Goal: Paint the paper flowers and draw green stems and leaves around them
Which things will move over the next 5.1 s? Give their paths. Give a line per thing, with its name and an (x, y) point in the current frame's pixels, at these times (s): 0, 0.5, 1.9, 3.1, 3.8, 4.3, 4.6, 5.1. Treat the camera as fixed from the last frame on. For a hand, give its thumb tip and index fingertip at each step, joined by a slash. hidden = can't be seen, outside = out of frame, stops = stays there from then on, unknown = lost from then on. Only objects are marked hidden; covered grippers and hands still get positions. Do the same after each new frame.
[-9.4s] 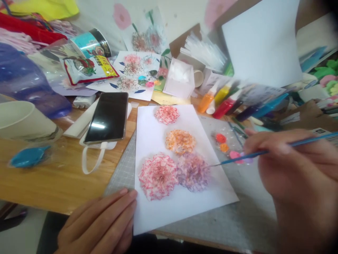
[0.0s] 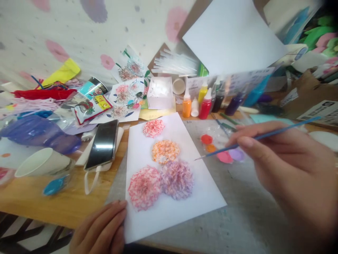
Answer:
thin blue paintbrush: (256, 138) (277, 127) (225, 163) (227, 167) (225, 168) (232, 165) (232, 163) (230, 162)
right hand: (239, 138)/(237, 137) (266, 125)/(267, 131) (215, 163)/(219, 169) (217, 170)/(219, 175) (214, 171)/(217, 173) (222, 164)/(225, 169) (223, 159)/(225, 165) (221, 161)/(223, 162)

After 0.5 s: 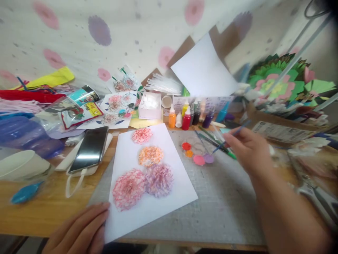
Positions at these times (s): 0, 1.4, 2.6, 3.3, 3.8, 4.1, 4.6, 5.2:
thin blue paintbrush: (230, 137) (194, 160) (195, 164) (194, 164) (199, 162) (199, 161) (199, 161) (202, 156)
right hand: (223, 135)/(226, 140) (187, 161)/(190, 166) (189, 166)/(191, 170) (187, 167)/(189, 170) (193, 162)/(195, 166) (194, 159)/(195, 163) (192, 160)/(195, 162) (195, 155)/(197, 158)

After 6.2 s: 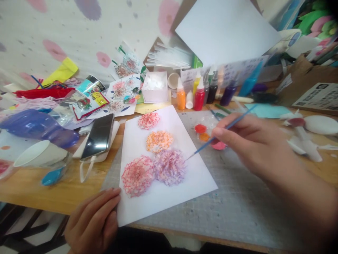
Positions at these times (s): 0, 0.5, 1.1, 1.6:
right hand: (211, 131)/(214, 134) (211, 132)/(214, 139) (209, 136)/(213, 141) (214, 129)/(217, 135)

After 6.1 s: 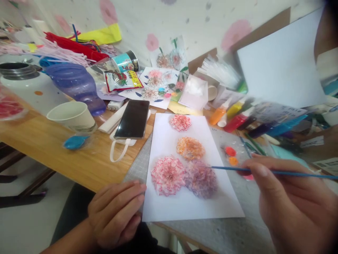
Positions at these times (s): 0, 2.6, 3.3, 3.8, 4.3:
thin blue paintbrush: (272, 172) hidden (234, 219) (293, 241) (257, 230)
left hand: (136, 209)/(142, 198) (141, 208)/(144, 203) (140, 209)/(144, 205) (143, 215)/(150, 202) (138, 212)/(150, 208)

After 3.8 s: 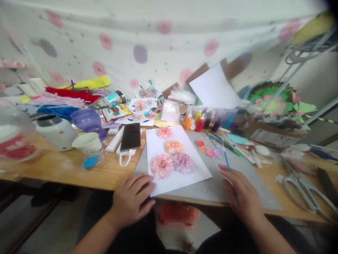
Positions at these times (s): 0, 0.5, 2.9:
thin blue paintbrush: (230, 174) (217, 179) (239, 181)
left hand: (152, 197)/(155, 186) (148, 192)/(155, 187) (133, 250)/(136, 253)
right hand: (223, 180)/(218, 172) (215, 186)/(210, 180) (230, 180)/(225, 168)

